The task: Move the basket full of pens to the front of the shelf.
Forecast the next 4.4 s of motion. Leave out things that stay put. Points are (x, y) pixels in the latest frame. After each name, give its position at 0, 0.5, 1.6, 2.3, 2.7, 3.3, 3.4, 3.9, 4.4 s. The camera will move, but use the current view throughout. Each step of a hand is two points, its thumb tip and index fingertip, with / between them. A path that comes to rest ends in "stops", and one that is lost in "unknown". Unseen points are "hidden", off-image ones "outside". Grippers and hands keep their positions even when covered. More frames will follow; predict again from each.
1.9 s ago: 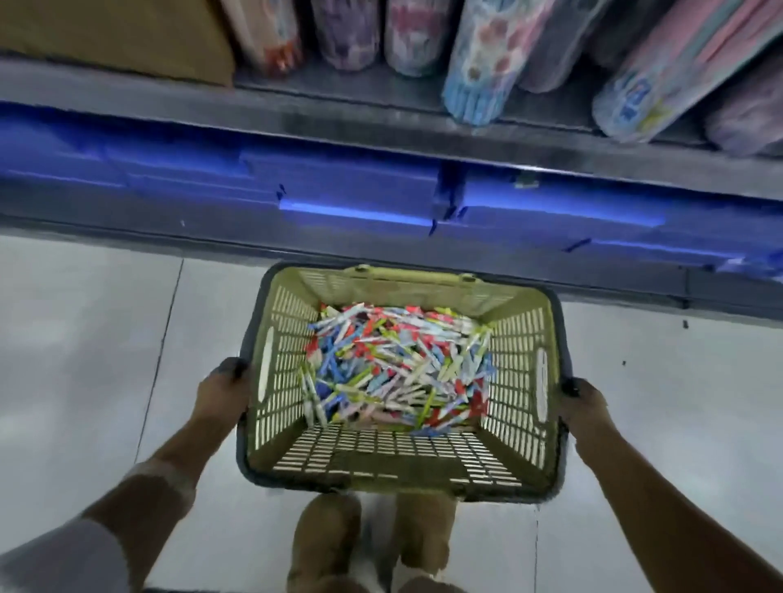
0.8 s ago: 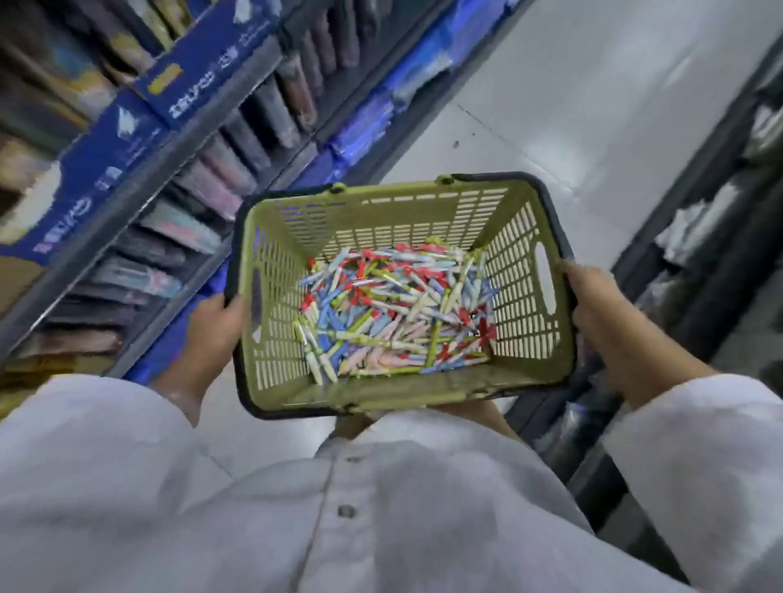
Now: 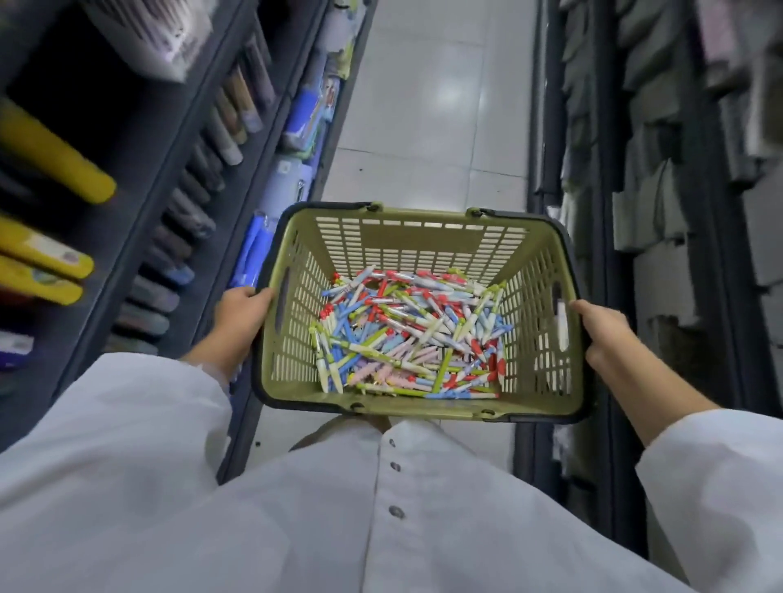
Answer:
green shopping basket of pens: (418, 314) (470, 90) outside outside outside outside outside outside outside
left hand: (271, 291)/(266, 309) (361, 57)/(357, 66) outside outside outside outside outside outside outside
right hand: (569, 304)/(565, 309) (594, 88)/(583, 100) outside outside outside outside outside outside outside

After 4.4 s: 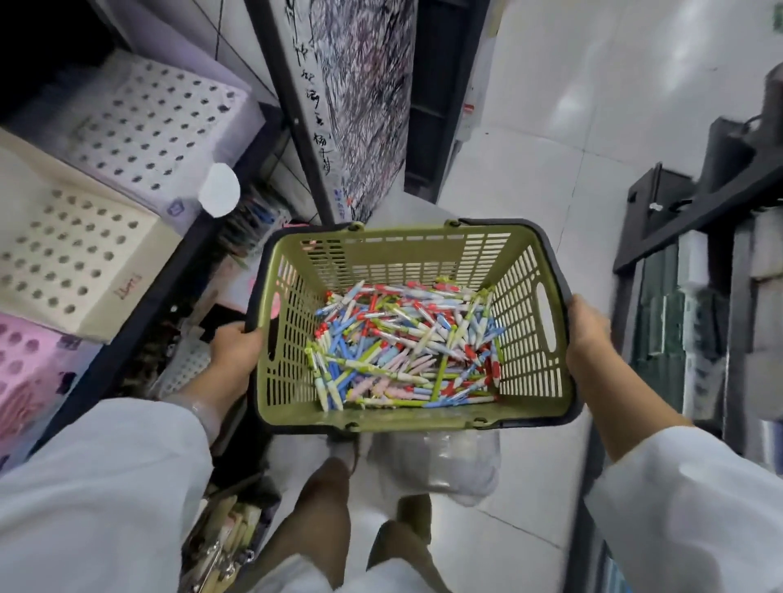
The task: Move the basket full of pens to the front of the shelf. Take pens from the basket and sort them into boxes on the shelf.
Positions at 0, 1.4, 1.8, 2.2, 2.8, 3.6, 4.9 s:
green shopping basket of pens: (414, 328) (419, 219) stops
green and white character pen: hidden hidden hidden hidden hidden (319, 227) (312, 254)
green and white character pen: hidden hidden hidden hidden hidden (320, 213) (287, 228)
green and white character pen: hidden hidden hidden hidden hidden (310, 212) (289, 243)
left hand: (267, 327)/(269, 336) (276, 281)/(279, 270) (272, 271)/(278, 261) (286, 241)/(294, 231) (321, 240)/(326, 227) (320, 216)/(307, 210) (305, 235)/(305, 230)
right hand: (570, 299)/(556, 310) (394, 267)/(395, 255) (388, 276)/(393, 264) (364, 275)/(375, 252) (367, 272)/(371, 273) (295, 209)/(292, 217) (340, 261)/(338, 253)

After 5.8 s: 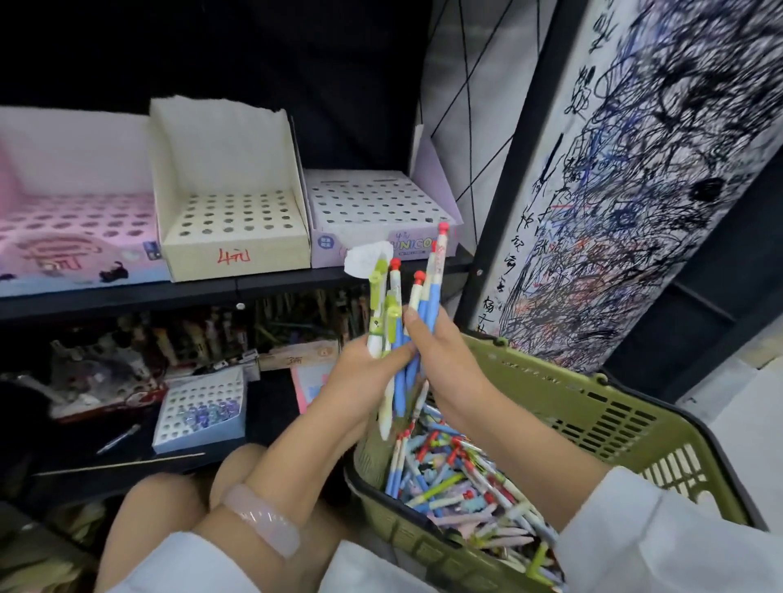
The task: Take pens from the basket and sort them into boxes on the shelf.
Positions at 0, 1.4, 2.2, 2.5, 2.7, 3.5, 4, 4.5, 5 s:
blue pen with red ball top: (434, 284) (121, 80) (11, 19) stops
blue pen with red ball top: (398, 336) (63, 116) (79, 110) (113, 125) (120, 130) (192, 117) (176, 136) (107, 91) (107, 91)
blue pen with red ball top: (414, 328) (2, 83) (27, 105) (64, 139) (67, 144) (66, 145) (53, 132) (131, 72) (134, 120)
blue pen with red ball top: hidden (91, 176) (90, 235) hidden hidden hidden hidden hidden hidden
green and white character pen: (389, 364) (60, 175) (68, 175) (92, 184) (93, 187) (86, 187) (79, 182) (84, 181) (93, 182)
green and white character pen: (379, 312) (55, 128) (67, 121) (99, 139) (99, 146) (85, 145) (71, 138) (67, 139) (77, 158)
green and white character pen: (376, 333) (42, 142) (48, 137) (80, 154) (80, 156) (69, 157) (57, 151) (58, 152) (60, 158)
left hand: (413, 342)/(419, 336) (107, 160)/(108, 157) (114, 155)/(120, 164) (126, 163)/(128, 173) (129, 168)/(130, 177) (125, 168)/(126, 174) (116, 161)/(119, 167) (98, 144)/(112, 167) (102, 158)/(116, 168)
right hand: (404, 306)/(394, 294) (176, 143)/(185, 156) (105, 129)/(99, 140) (136, 141)/(127, 152) (145, 143)/(133, 156) (198, 129)/(210, 138) (194, 139)/(194, 144) (196, 86)/(186, 100) (168, 146)/(184, 150)

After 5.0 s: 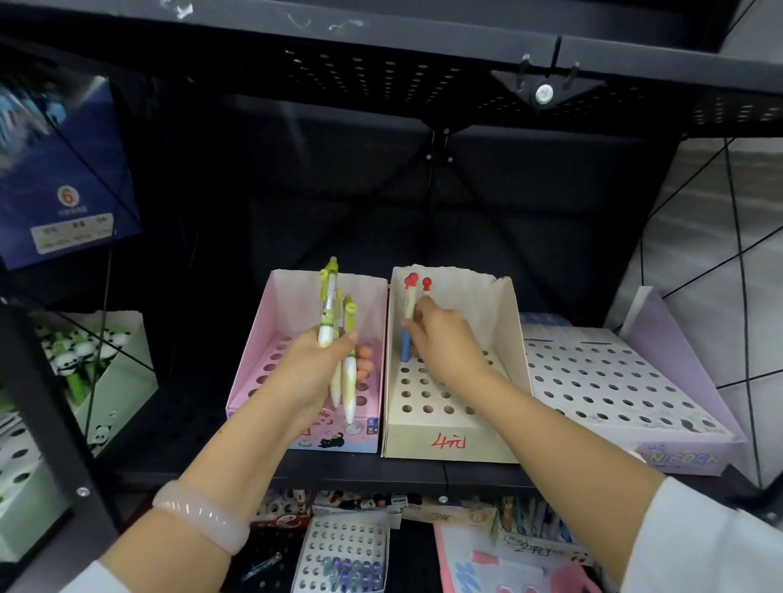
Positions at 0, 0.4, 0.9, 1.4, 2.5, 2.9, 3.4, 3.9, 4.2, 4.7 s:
green and white character pen: (350, 361) (356, 359) (324, 287) (284, 298) (279, 310) stops
green and white character pen: (333, 324) (344, 332) (221, 301) (223, 342) (308, 291) (298, 311) stops
green and white character pen: (325, 330) (330, 320) (208, 309) (210, 343) (218, 331) (219, 331) (240, 286) (280, 316) (278, 326) (274, 325)
left hand: (356, 331)/(364, 339) (363, 329)/(369, 330) (226, 306)/(236, 317) (233, 341)/(245, 354) (240, 332)/(259, 329) (244, 333)/(265, 334) (255, 312)/(258, 307) (256, 355)/(276, 343) (258, 358)/(279, 347) (376, 368)/(392, 353)
right hand: (402, 312)/(411, 313) (380, 293)/(374, 305) (337, 251)/(337, 258) (282, 265)/(291, 273) (310, 256)/(312, 261) (297, 294)/(301, 292) (239, 249)/(231, 251) (278, 299)/(286, 296) (271, 312)/(285, 311) (406, 390)/(393, 392)

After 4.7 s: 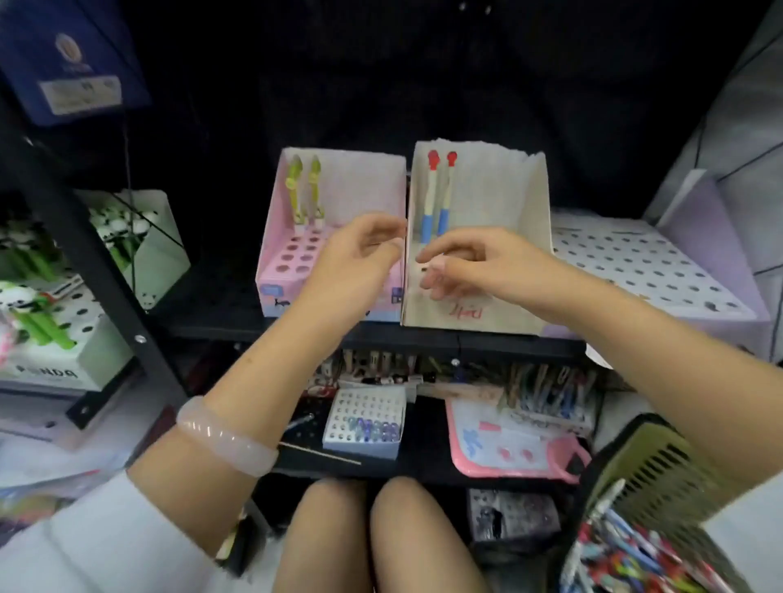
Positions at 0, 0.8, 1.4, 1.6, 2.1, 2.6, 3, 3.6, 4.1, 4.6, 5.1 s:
blue pen with red ball top: hidden hidden outside outside (588, 360) (368, 276) (348, 213) (436, 142) (440, 188) (481, 174) (448, 205)
lime green pen with ball top: hidden hidden outside (594, 587) (587, 339) (377, 271) (362, 236) (411, 195) (419, 209) (384, 186) (383, 187)
pink unicorn pen: hidden hidden hidden outside (579, 394) (353, 292) (335, 235) (399, 160) (417, 177) (379, 157) (374, 151)
blue pen with red ball top: hidden hidden hidden hidden (613, 465) (379, 348) (349, 349) hidden hidden (363, 194) (359, 195)
purple unicorn pen: hidden hidden outside outside (556, 469) (362, 393) (335, 328) (370, 248) (384, 247) (349, 219) (346, 222)
left hand: (398, 236)/(414, 218) (655, 540)/(655, 533) (656, 526)/(665, 530) (640, 502)/(662, 514) (549, 393)/(579, 404) (403, 361)/(413, 323) (373, 297)/(389, 300) (407, 224)/(414, 242) (421, 222)/(431, 231) (377, 204)/(388, 221) (376, 203)/(389, 221)
right hand: (427, 260)/(414, 261) outside/(557, 583) outside outside (558, 411)/(570, 420) (337, 303)/(331, 299) (313, 244)/(303, 223) (401, 139)/(402, 89) (456, 202)/(435, 192) (477, 174)/(474, 179) (440, 222)/(447, 226)

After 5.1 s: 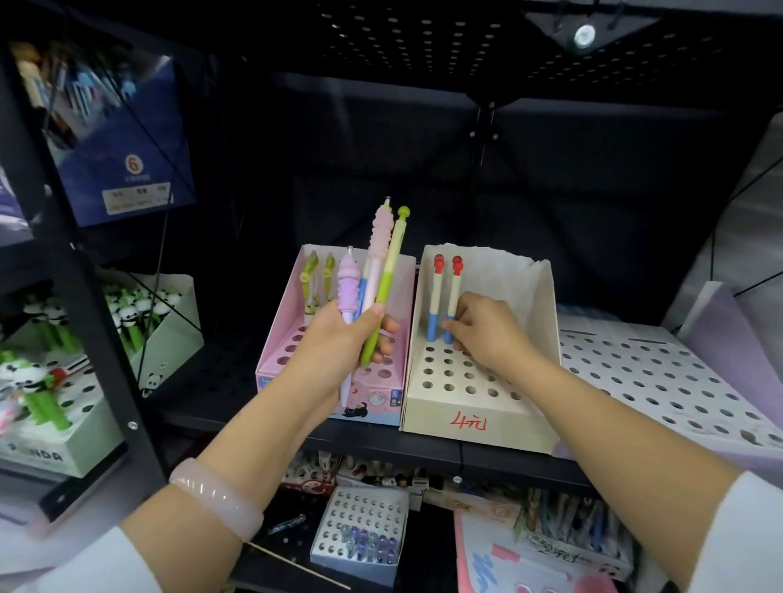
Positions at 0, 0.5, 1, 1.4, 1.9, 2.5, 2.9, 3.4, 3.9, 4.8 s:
lime green pen with ball top: (385, 287) (453, 281) (484, 279) (473, 297) (471, 315) (471, 315) (471, 315) (471, 315) hidden hidden
pink unicorn pen: (377, 257) (417, 275) (393, 265) (393, 265) (435, 274) (602, 286) (574, 293) (559, 308) (576, 299) (576, 299)
blue pen with red ball top: (362, 293) (399, 294) (375, 280) (369, 281) (410, 287) (495, 292) (509, 283) (488, 291) (477, 299) (445, 298)
purple unicorn pen: (347, 318) (379, 328) (355, 321) (347, 322) (375, 324) (478, 310) (482, 308) (460, 314) (449, 322) (375, 308)
left hand: (378, 301)/(389, 320) (411, 311)/(421, 317) (380, 300)/(393, 307) (373, 304)/(384, 319) (403, 299)/(418, 311) (502, 290)/(511, 288) (506, 295)/(518, 297) (485, 297)/(496, 290) (475, 302)/(492, 295) (374, 303)/(383, 296)
right hand: (445, 317)/(452, 322) (464, 246)/(454, 266) (483, 253)/(488, 266) (470, 301)/(473, 308) (445, 231)/(433, 248) (616, 258)/(619, 257) (575, 270)/(579, 273) (556, 298)/(554, 302) (477, 256)/(476, 271) (442, 278)/(451, 285)

